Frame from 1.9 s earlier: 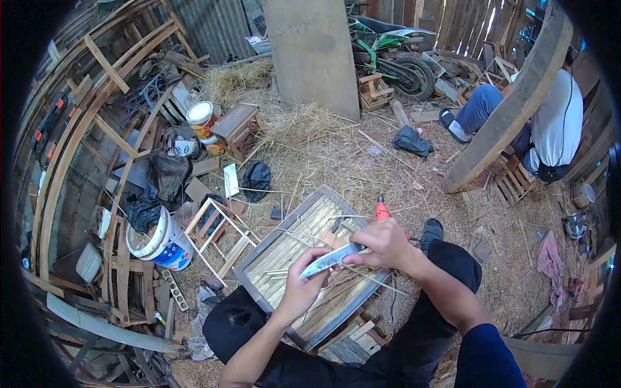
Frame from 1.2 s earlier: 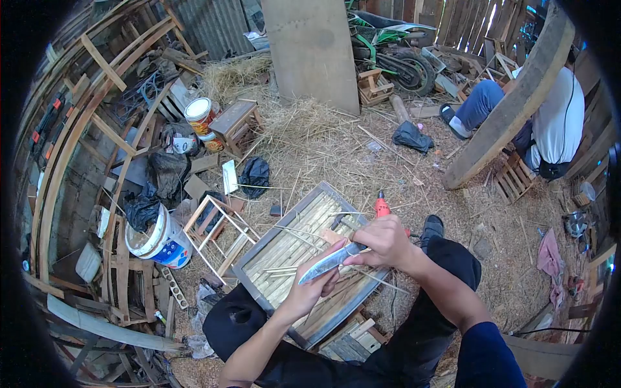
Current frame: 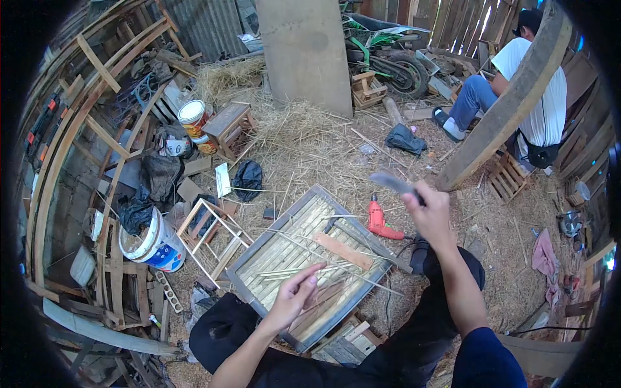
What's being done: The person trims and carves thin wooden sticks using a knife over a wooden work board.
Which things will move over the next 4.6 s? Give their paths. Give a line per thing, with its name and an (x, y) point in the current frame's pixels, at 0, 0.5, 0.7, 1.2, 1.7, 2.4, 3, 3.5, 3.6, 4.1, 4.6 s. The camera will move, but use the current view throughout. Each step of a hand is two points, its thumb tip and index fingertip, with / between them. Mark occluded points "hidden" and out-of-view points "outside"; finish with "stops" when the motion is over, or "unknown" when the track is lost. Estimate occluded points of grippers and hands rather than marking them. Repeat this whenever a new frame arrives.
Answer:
knife with black handle: (400, 186) (331, 244) (321, 258) (324, 263) (385, 178) (331, 228) (323, 265) (330, 266) (329, 266) (404, 163) (317, 258)
thin wooden stick: (318, 271) (315, 274) (316, 267) (320, 272) (339, 278) (316, 256) (331, 251) (336, 255) (336, 255) (333, 275) (315, 266)
left hand: (315, 280)/(324, 266) (317, 257)/(322, 249) (323, 259)/(323, 245) (328, 265)/(329, 253) (338, 283)/(346, 274) (316, 257)/(322, 248) (325, 270)/(329, 252) (328, 275)/(334, 253) (328, 274)/(333, 253) (331, 277)/(337, 268) (317, 266)/(319, 246)
right hand: (400, 194)/(411, 196) (337, 254)/(349, 238) (329, 266)/(330, 242) (333, 270)/(339, 245) (386, 192)/(393, 191) (336, 239)/(345, 229) (330, 272)/(327, 245) (336, 272)/(353, 253) (336, 270)/(351, 251) (401, 175)/(407, 180) (323, 265)/(336, 247)

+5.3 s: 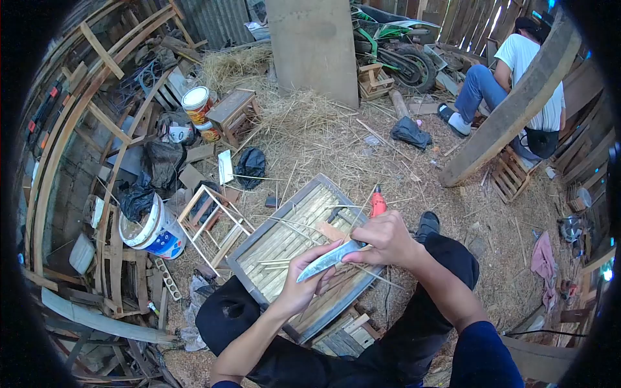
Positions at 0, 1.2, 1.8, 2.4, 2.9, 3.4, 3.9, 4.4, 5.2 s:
knife with black handle: (336, 256) (328, 250) (387, 177) (328, 251) (340, 250) (342, 245) (362, 212) (365, 202) (353, 215)
thin wooden stick: (344, 242) (323, 268) (347, 277) (322, 264) (325, 273) (319, 272) (316, 263) (314, 256) (331, 237)
left hand: (332, 262)/(339, 242) (330, 258)/(332, 234) (347, 282)/(358, 265) (327, 256)/(330, 236) (332, 261)/(334, 238) (328, 259)/(331, 236) (317, 262)/(324, 243) (314, 258)/(320, 243) (331, 244)/(335, 233)
right hand: (344, 259)/(356, 239) (338, 257)/(342, 235) (389, 190)/(398, 191) (336, 260)/(335, 232) (348, 255)/(361, 237) (347, 253)/(365, 236) (367, 220)/(383, 212) (362, 218)/(369, 211) (337, 226)/(339, 226)

